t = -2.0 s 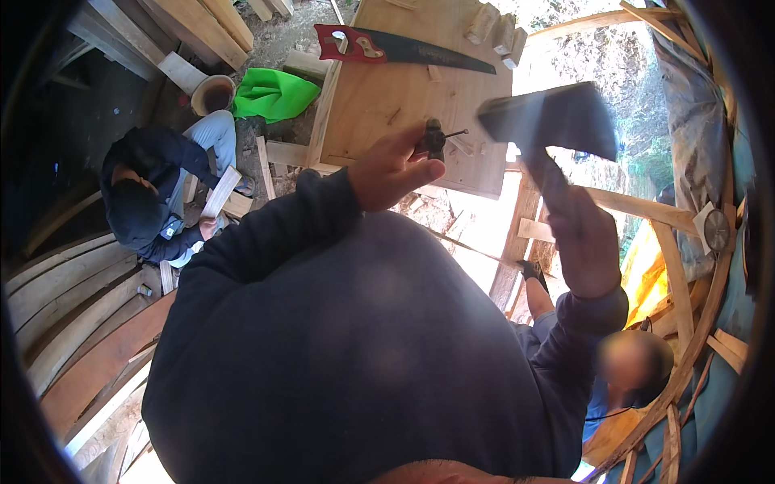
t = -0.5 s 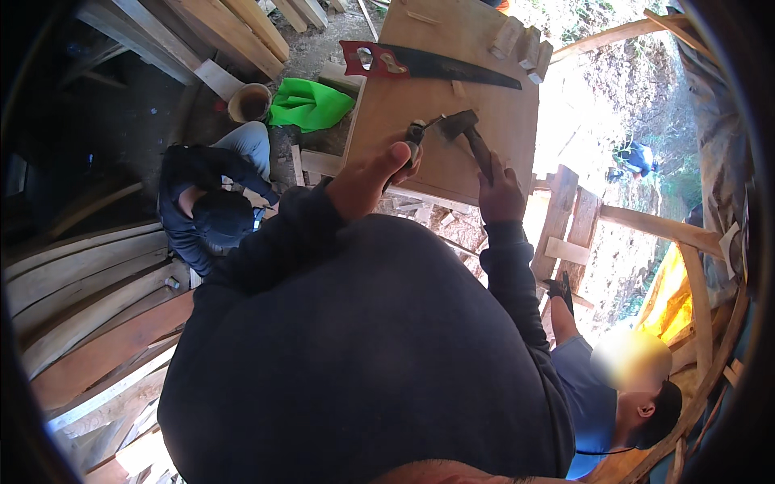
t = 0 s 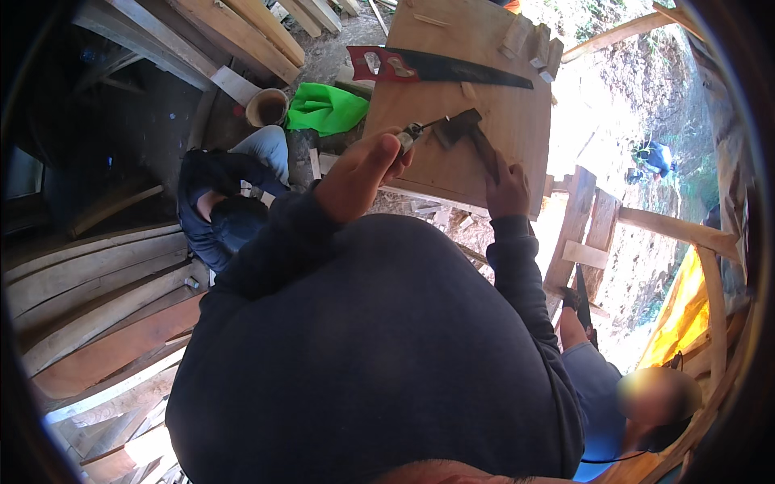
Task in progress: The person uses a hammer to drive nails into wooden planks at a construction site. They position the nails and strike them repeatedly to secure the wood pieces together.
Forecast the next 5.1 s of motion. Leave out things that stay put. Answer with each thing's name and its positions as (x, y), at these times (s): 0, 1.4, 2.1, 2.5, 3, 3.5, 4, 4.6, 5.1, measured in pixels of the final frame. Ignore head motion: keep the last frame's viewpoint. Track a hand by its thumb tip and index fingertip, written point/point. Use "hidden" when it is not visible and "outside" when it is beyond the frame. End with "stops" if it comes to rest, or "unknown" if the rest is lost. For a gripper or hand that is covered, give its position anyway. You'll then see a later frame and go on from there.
hatchet with wooden handle: (481, 143) (421, 184) (458, 168) (451, 187) (462, 194) (445, 191) (478, 180) (451, 184) (457, 183)
short wooden hammer handle: (390, 155) (365, 186) (375, 193) (379, 191) (381, 198) (386, 195) (383, 194) (376, 195) (374, 197)
small metal hammer head: (411, 133) (378, 164) (392, 181) (397, 176) (402, 178) (404, 178) (402, 178) (395, 178) (393, 180)
long metal nail: (435, 122) hidden (408, 172) (413, 169) (419, 172) (417, 171) (418, 171) (412, 172) (410, 173)
left hand: (396, 132)/(405, 169) (385, 173)/(381, 189) (391, 197)/(390, 196) (384, 196)/(378, 184) (389, 201)/(377, 212) (390, 200)/(380, 210) (387, 198)/(378, 205) (381, 199)/(367, 207) (377, 200)/(363, 209)
right hand: (489, 175)/(498, 150) (450, 215)/(460, 201) (468, 197)/(461, 202) (456, 220)/(462, 217) (459, 223)/(462, 219) (453, 221)/(458, 218) (479, 200)/(478, 197) (461, 207)/(461, 206) (457, 206)/(456, 219)

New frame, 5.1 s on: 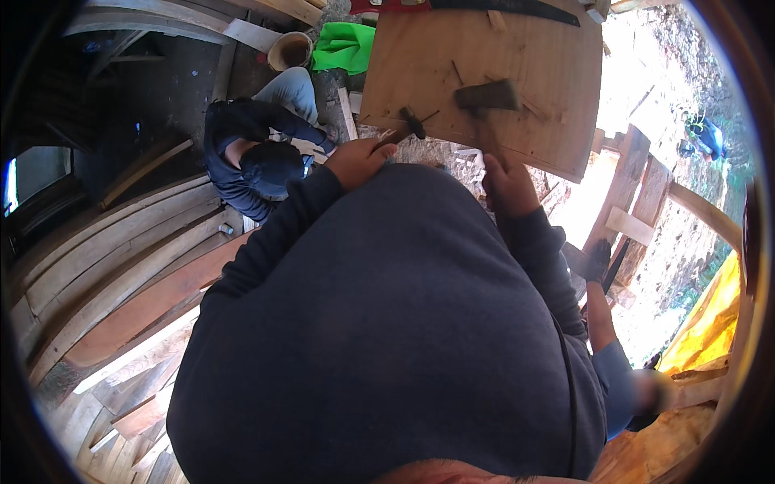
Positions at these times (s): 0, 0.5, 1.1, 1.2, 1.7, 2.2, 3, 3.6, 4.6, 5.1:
hatchet with wooden handle: (487, 128) (489, 130) (489, 136) (525, 131) (469, 142) (486, 130) (511, 124) (506, 132) (483, 135) (471, 138)
right hand: (486, 156)/(484, 170) (493, 158)/(493, 168) (492, 163)/(491, 173) (509, 158)/(503, 167) (477, 171)/(478, 178) (479, 166)/(483, 170) (495, 151)/(491, 164) (492, 159)/(493, 173) (483, 166)/(481, 173) (478, 166)/(482, 176)

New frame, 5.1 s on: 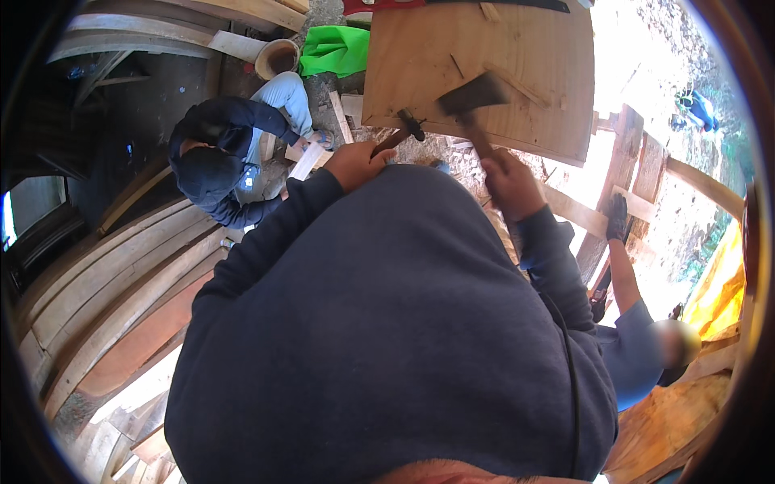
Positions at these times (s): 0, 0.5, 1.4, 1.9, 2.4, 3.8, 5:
hatchet with wooden handle: (475, 131) (463, 134) (530, 121) (511, 63) (519, 68) stops
short wooden hammer handle: (389, 143) (388, 140) (363, 139) (401, 136) (404, 154) (366, 130) (408, 145)
small metal hammer head: (411, 125) (412, 119) (412, 84) (439, 107) (445, 130) (399, 84) (441, 113)
long metal nail: (421, 120) (418, 106) (408, 70) (434, 86) (445, 109) (407, 68) (440, 94)
left hand: (394, 151)/(375, 158) (393, 146)/(381, 157) (360, 110)/(373, 158) (391, 134)/(400, 167) (388, 155)/(393, 193) (359, 116)/(383, 150) (404, 153)/(412, 173)
right hand: (484, 159)/(488, 168) (471, 161)/(477, 164) (524, 152)/(518, 159) (504, 83)/(520, 82) (462, 131)/(456, 95) (511, 124)/(530, 99) (458, 129)/(465, 130)

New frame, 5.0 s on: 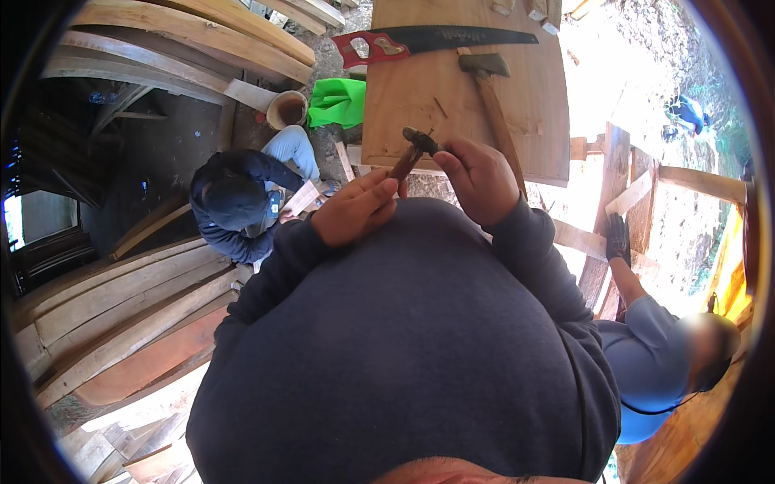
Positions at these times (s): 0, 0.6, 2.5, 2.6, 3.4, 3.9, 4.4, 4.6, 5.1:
short wooden hammer handle: (398, 173) (398, 172) (384, 170) (375, 165) (372, 175) (369, 182) (366, 196) (365, 198) (359, 183)
small metal hammer head: (420, 140) (422, 146) (470, 104) (465, 112) (455, 119) (455, 119) (455, 119) (455, 119) (462, 117)
long metal nail: (429, 133) (429, 135) (452, 127) stops
left hand: (394, 179)/(404, 198) (392, 179)/(402, 199) (383, 177)/(394, 171) (373, 174)/(387, 169) (368, 186)/(383, 184) (359, 190)/(381, 193) (355, 199)/(374, 206) (350, 202)/(368, 207) (348, 191)/(365, 193)
right hand: (439, 155)/(447, 157) (431, 162)/(449, 165) (478, 110)/(484, 98) (478, 127)/(482, 121) (478, 148)/(477, 141) (440, 148)/(441, 133) (384, 182)/(383, 176) (386, 190)/(384, 179) (470, 127)/(474, 114)

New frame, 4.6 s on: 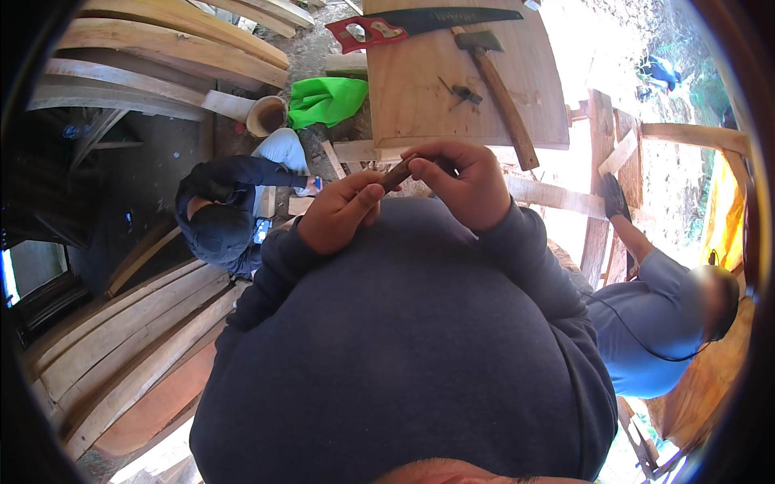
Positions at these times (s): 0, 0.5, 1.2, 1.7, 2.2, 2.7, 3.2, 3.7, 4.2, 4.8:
hatchet with wooden handle: (494, 81) (494, 81) (494, 81) (494, 81) (494, 81) (494, 81) (493, 72) (546, 47) (518, 68) (521, 57)
short wooden hammer handle: (392, 178) (379, 166) (421, 156) (459, 162) (459, 159) (424, 154) (395, 145) (412, 114) (391, 131) (396, 149)
small metal hammer head: (466, 94) (465, 93) (460, 73) stops
left hand: (378, 184)/(393, 189) (370, 174)/(385, 176) (414, 162)/(423, 159) (451, 159)/(462, 165) (456, 164)/(463, 171) (429, 159)/(435, 162) (405, 146)/(407, 138) (416, 120)/(429, 111) (387, 137)/(405, 137) (393, 154)/(408, 154)
right hand: (416, 166)/(410, 157) (473, 103)/(474, 90) (477, 109)/(471, 94) (484, 142)/(470, 131) (482, 149)/(470, 135) (499, 120)/(499, 99) (499, 107)/(506, 78) (535, 91)/(527, 84) (517, 100)/(529, 94) (461, 80)/(459, 67)

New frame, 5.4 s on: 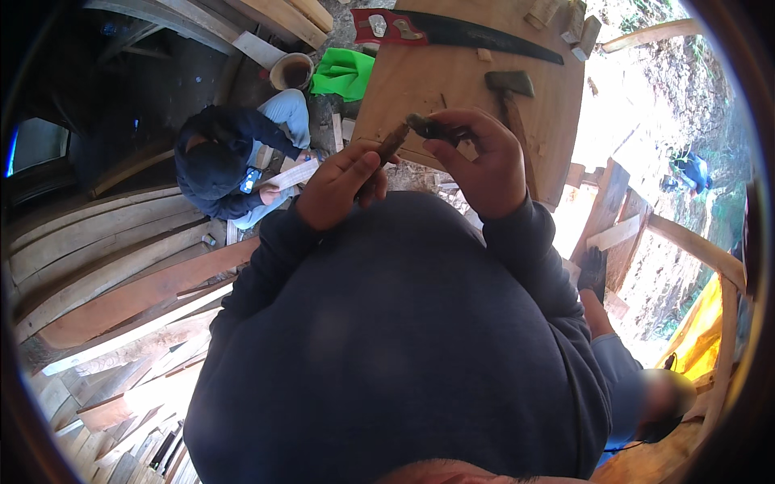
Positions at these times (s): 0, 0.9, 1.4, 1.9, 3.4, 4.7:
short wooden hammer handle: (384, 152) (393, 159) (388, 165) (377, 156) (326, 197) (312, 203)
small metal hammer head: (434, 128) (427, 135) (414, 138) (428, 121) (345, 205) (321, 190)
left hand: (372, 152)/(393, 159) (380, 162)/(391, 172) (374, 171)/(382, 180) (361, 165)/(375, 164) (344, 205)/(367, 191) (275, 196)/(362, 186)
right hand: (431, 143)/(434, 117) (434, 142)/(428, 122) (426, 150)/(419, 131) (444, 125)/(453, 94) (357, 219)/(363, 191) (363, 205)/(366, 156)

